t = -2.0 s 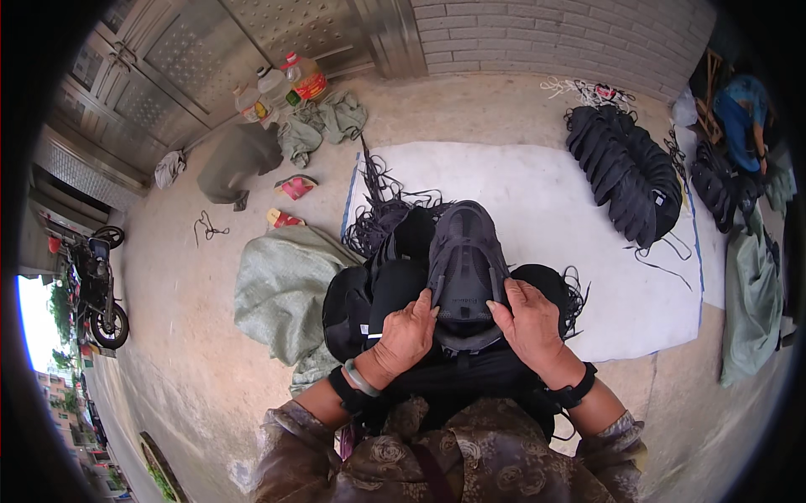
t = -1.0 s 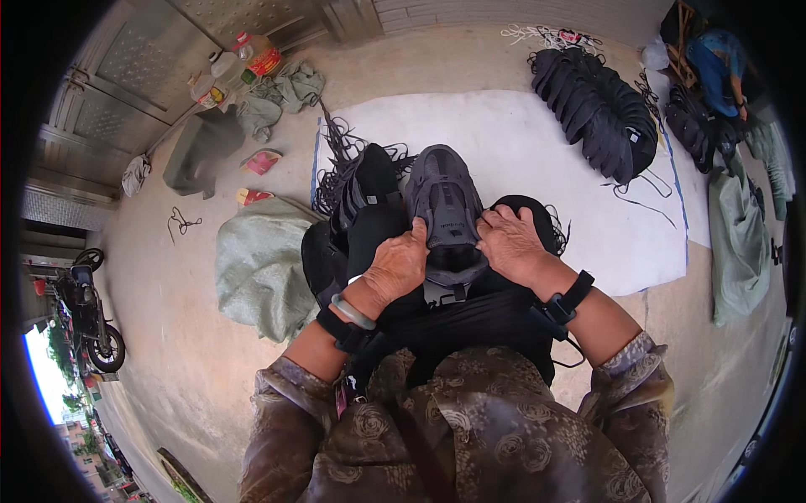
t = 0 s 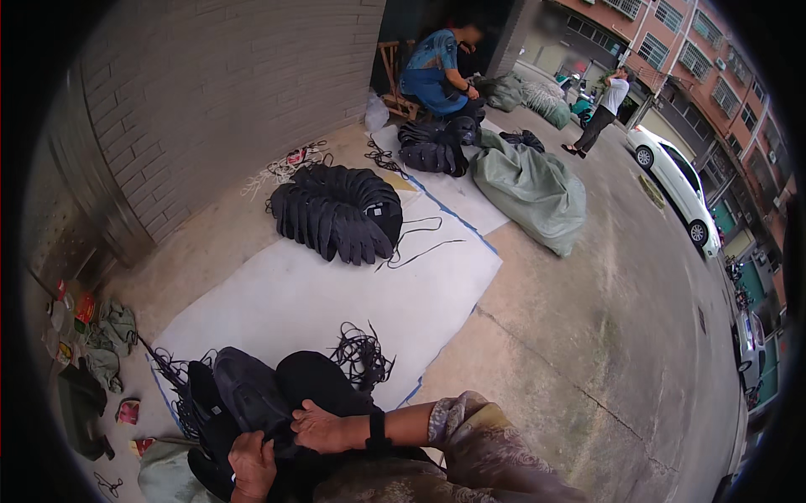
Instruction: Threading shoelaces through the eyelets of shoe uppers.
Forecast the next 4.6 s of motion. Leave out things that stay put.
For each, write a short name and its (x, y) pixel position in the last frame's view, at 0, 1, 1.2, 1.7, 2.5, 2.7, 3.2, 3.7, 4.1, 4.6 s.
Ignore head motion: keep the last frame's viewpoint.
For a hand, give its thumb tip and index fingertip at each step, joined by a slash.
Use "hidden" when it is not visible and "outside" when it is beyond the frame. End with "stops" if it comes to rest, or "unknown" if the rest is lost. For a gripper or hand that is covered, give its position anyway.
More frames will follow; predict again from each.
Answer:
black shoelace: hidden hidden hidden (288, 406) (259, 404) (263, 401) (242, 415) (243, 379) stops
left hand: (270, 446)/(263, 439) (301, 457)/(299, 452) (300, 461)/(295, 460) (262, 465)/(268, 469) (246, 432)/(249, 439) (245, 433)/(250, 437) (252, 421)/(248, 425) (234, 397)/(231, 397) (241, 396)/(232, 393) (248, 396)/(233, 390)
right hand: (318, 446)/(315, 445) (309, 449)/(305, 445) (310, 458)/(305, 449) (307, 378)/(312, 379) (272, 396)/(279, 393) (281, 392)/(283, 387) (252, 426)/(253, 417) (259, 372)/(258, 372) (252, 375)/(253, 373) (256, 383)/(260, 380)

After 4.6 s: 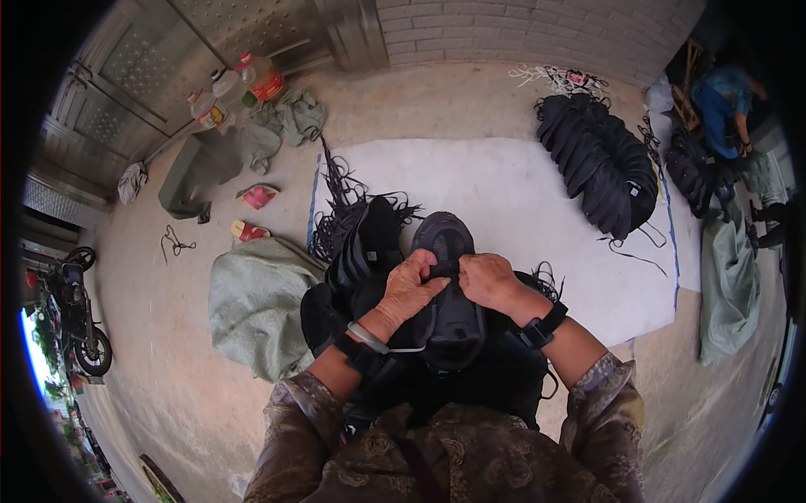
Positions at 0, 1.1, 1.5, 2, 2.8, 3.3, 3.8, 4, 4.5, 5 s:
black shoelace: (447, 268) (433, 272) (423, 279) (449, 281) (450, 282) (447, 280) (453, 278) (454, 276) (392, 281) (435, 273)
left hand: (444, 283)/(432, 266) (419, 282)/(423, 265) (412, 285)/(414, 270) (437, 284)/(436, 268) (435, 289)/(435, 273) (435, 286)/(435, 271) (444, 287)/(444, 277) (448, 279)/(445, 275) (273, 283)/(270, 285) (398, 288)/(404, 276)
right hand: (464, 277)/(468, 276) (443, 283)/(446, 279) (438, 290)/(442, 287) (463, 286)/(466, 283) (464, 287)/(470, 287) (458, 285)/(462, 283) (464, 279)/(467, 277) (462, 279)/(462, 277) (490, 286)/(481, 271) (481, 282)/(481, 278)

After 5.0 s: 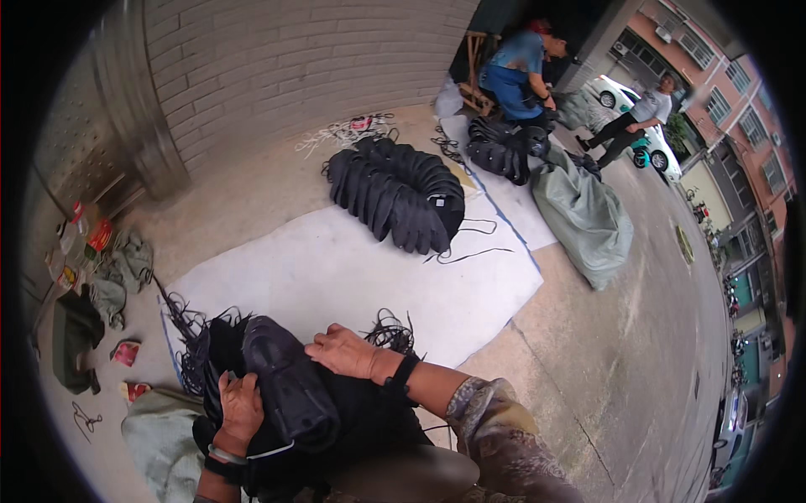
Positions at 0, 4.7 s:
black shoelace: (277, 367) (363, 357)
left hand: (256, 392)/(255, 379) (58, 316)/(58, 325)
right hand: (318, 358)/(315, 355) (565, 193)/(570, 194)

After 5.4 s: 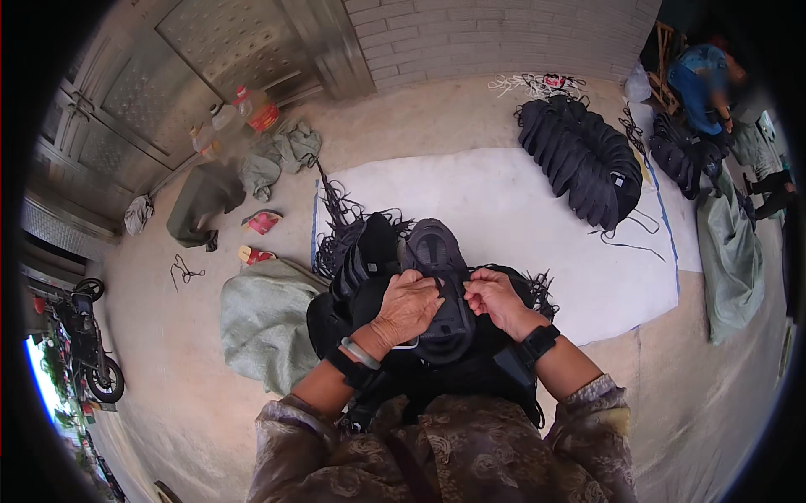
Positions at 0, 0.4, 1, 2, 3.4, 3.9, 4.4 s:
black shoelace: (453, 282) (453, 270) (454, 269) (454, 271) (440, 270) (443, 268) (432, 269)
left hand: (437, 301)/(432, 300) (440, 300)/(439, 294) (443, 296)/(445, 287) (445, 297)/(447, 287) (418, 272)/(415, 284) (423, 270)/(419, 271) (433, 290)/(419, 261)
right hand: (465, 281)/(468, 286) (465, 261)/(466, 265) (468, 261)/(468, 264) (469, 259)/(470, 264) (465, 271)/(465, 261) (465, 270)/(467, 259) (441, 287)/(436, 281)

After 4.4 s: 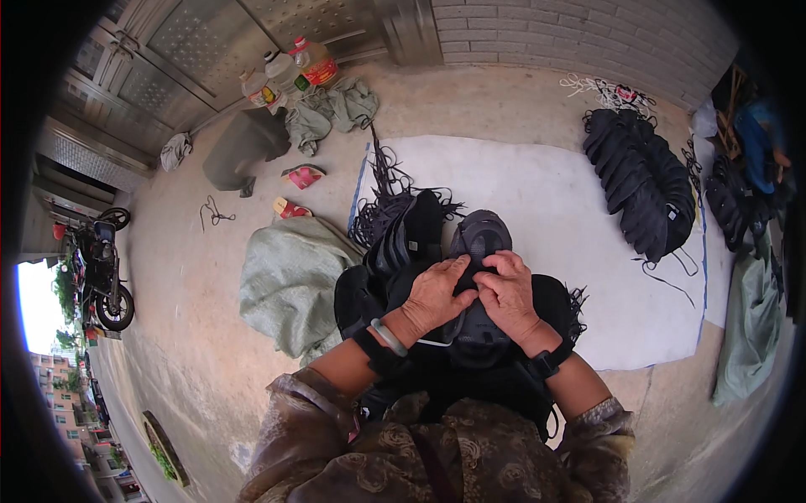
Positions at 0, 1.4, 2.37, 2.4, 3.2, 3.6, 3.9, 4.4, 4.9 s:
black shoelace: (477, 268) (467, 270) (488, 278) (489, 279) (485, 283) (504, 294) (482, 274) (474, 272) (477, 268)
left hand: (474, 290)/(466, 257) (460, 281)/(464, 279) (452, 244)/(449, 236) (451, 245)/(451, 234) (436, 239)/(443, 235) (467, 284)/(467, 269) (466, 271)/(451, 246) (473, 278)/(440, 217) (478, 271)/(447, 217)
right hand: (482, 288)/(479, 281) (472, 283)/(474, 280) (532, 317)/(538, 301) (525, 316)/(530, 299) (545, 344)/(550, 345) (603, 399)/(607, 400) (515, 329)/(540, 289) (487, 296)/(495, 261) (485, 289)/(492, 270)

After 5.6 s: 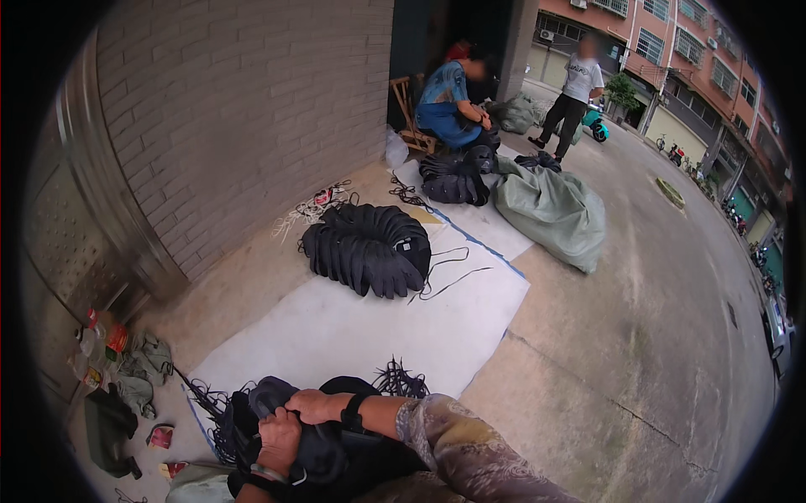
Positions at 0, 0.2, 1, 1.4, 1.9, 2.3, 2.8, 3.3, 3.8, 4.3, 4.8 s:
black shoelace: (288, 411) (289, 404) (287, 440) (280, 436) (276, 431) (289, 436) (288, 440) (285, 422) (291, 415) (283, 420) (291, 421)
right hand: (300, 416)/(291, 414) (300, 407)/(295, 403) (316, 424)/(310, 396) (302, 396)/(301, 389) (299, 379)/(298, 377) (302, 394)/(302, 393) (305, 400)/(303, 399) (315, 435)/(307, 416) (326, 428)/(313, 419) (336, 411)/(333, 405) (497, 308)/(498, 307)

